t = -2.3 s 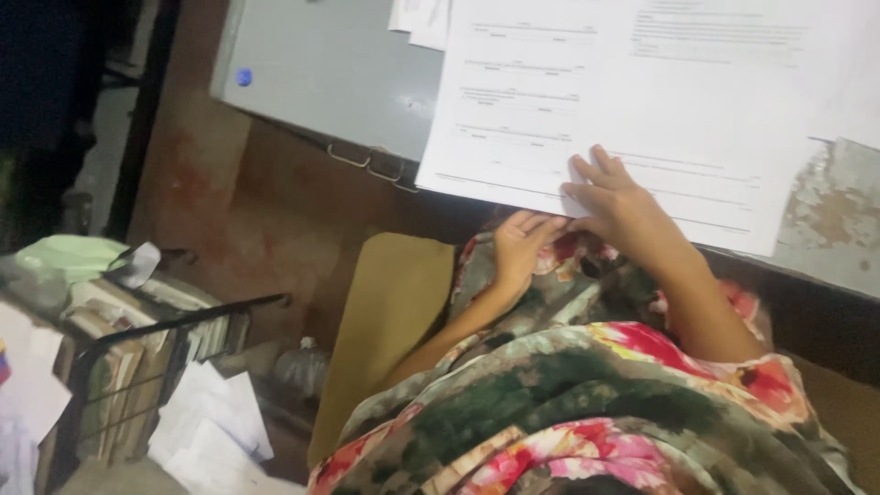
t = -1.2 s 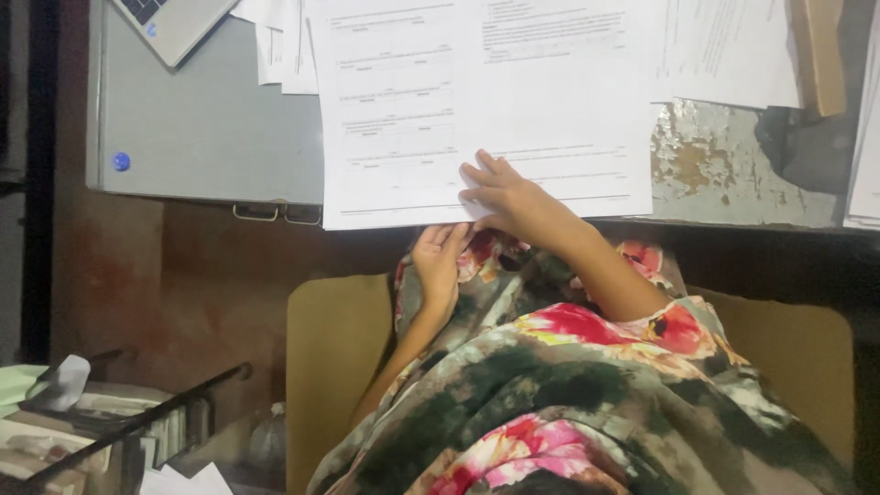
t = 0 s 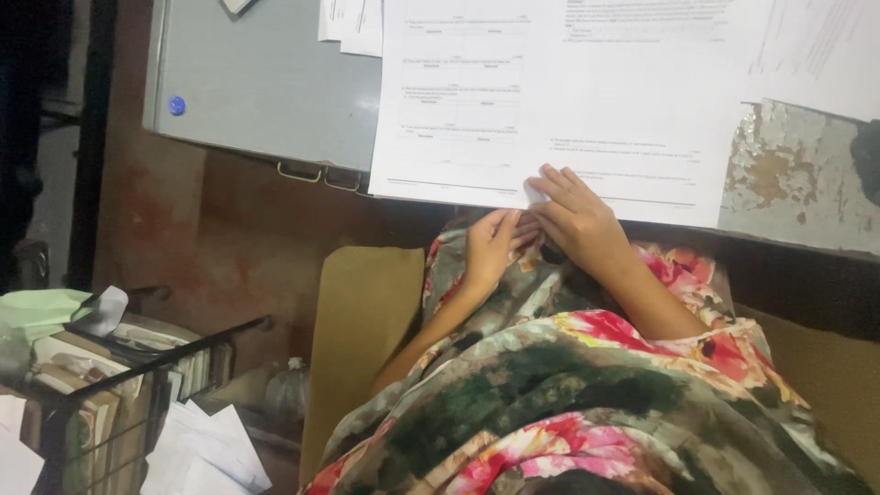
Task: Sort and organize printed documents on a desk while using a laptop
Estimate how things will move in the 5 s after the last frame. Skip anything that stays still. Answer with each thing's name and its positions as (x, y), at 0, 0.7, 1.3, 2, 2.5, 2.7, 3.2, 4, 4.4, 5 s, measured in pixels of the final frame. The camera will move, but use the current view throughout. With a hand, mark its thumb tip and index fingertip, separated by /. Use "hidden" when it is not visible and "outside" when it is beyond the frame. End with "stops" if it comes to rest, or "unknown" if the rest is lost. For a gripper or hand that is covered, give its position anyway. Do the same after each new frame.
large printed two-page sheet: (557, 85) (556, 86) (562, 86) (555, 94) (559, 96) (562, 98) (556, 94) (659, 65) (670, 67) (680, 53)
left hand: (518, 207)/(528, 203) (517, 207)/(527, 204) (521, 208)/(528, 204) (522, 210)/(526, 210) (521, 212)/(522, 209) (527, 208)/(529, 205) (526, 198)/(524, 204) (522, 86)/(512, 93) (540, 47)/(534, 48) (538, 42)/(527, 36)
right hand: (532, 214)/(532, 208) (535, 215)/(531, 212) (543, 213)/(537, 211) (544, 212)/(538, 211) (549, 219)/(537, 216) (546, 217)/(533, 216) (541, 215)/(532, 214) (541, 181)/(548, 127) (542, 144)/(560, 92) (549, 124)/(562, 83)

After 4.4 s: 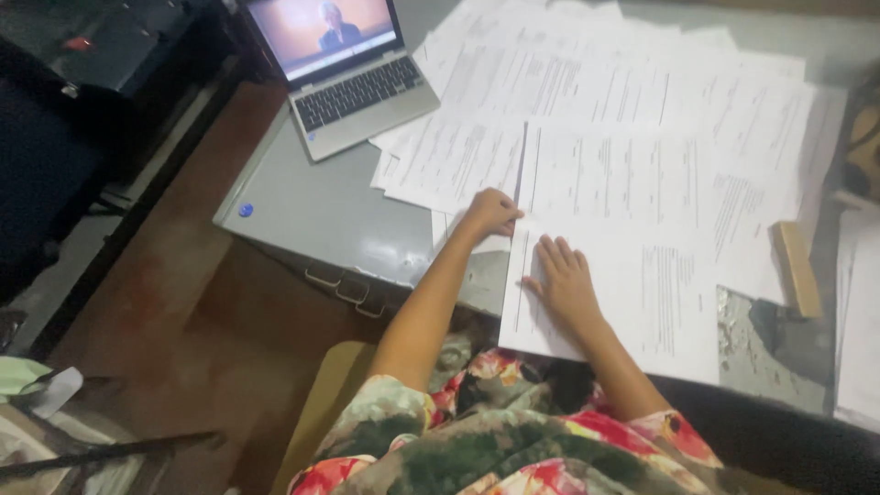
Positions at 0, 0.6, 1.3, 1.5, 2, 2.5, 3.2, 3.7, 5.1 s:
large printed two-page sheet: (612, 241) (617, 230) (611, 237) (614, 240) (620, 241) (605, 236) (573, 217) (585, 215) (577, 196)
left hand: (524, 216)/(520, 216) (523, 212)/(516, 208) (523, 219)/(515, 213) (525, 217)/(517, 212) (526, 217)/(517, 212) (516, 207)/(511, 205) (494, 194)/(491, 197) (460, 141)/(455, 153) (414, 70)/(390, 62)
right hand: (523, 280)/(537, 246) (528, 266)/(539, 240) (670, 239)/(679, 229) (685, 250)/(700, 236) (688, 258)/(705, 245) (673, 253)/(688, 245) (631, 248)/(656, 230) stops

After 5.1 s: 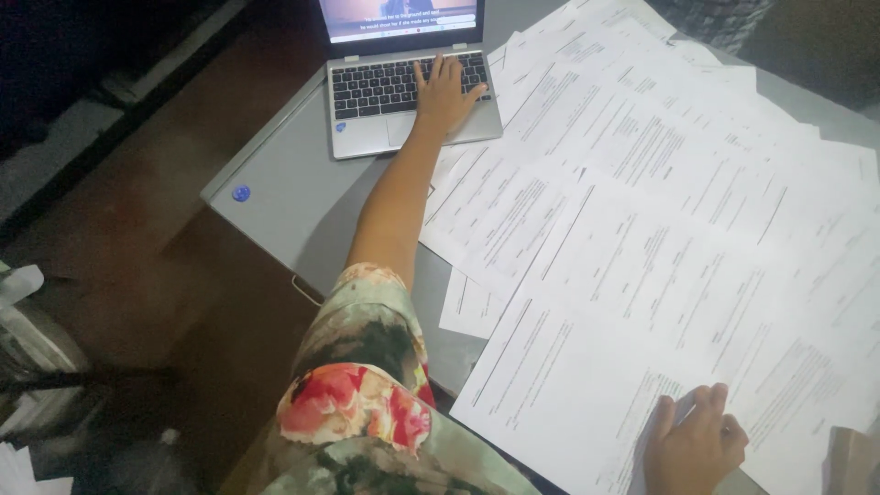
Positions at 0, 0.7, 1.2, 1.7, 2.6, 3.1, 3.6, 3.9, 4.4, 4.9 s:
large printed two-page sheet: (635, 337) (635, 337) (635, 337) (635, 337) (635, 337) (635, 337) (625, 367) (623, 359) (617, 353) (622, 335)
left hand: (486, 84)/(460, 61) (485, 81)/(460, 63) (485, 78)/(458, 61) (485, 78)/(460, 60) (488, 79)/(459, 57) (505, 226)/(508, 228) (535, 289)/(525, 275) (544, 273)/(527, 260) (546, 274)/(530, 256) (543, 253)/(526, 236)

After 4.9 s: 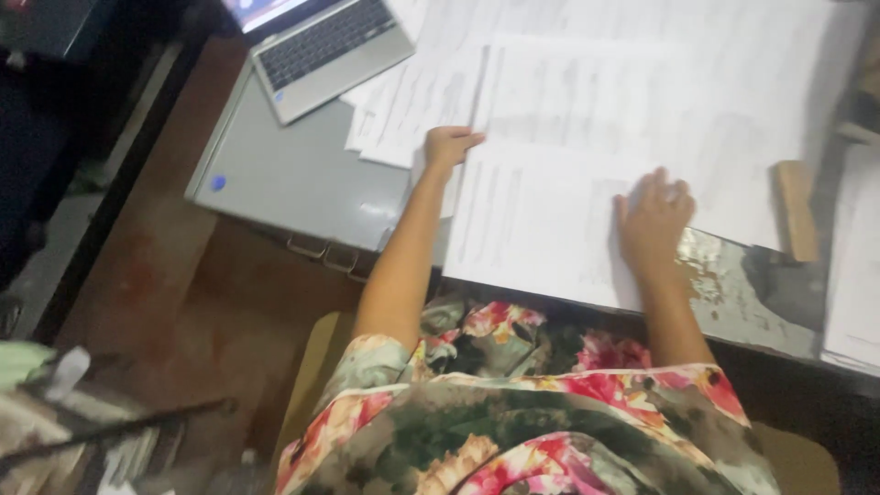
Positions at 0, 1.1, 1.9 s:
left hand: (485, 136)/(469, 130) (611, 190)/(627, 165) (610, 184)/(622, 162)
right hand: (618, 197)/(649, 174) (620, 181)/(641, 153) (626, 95)/(647, 64)

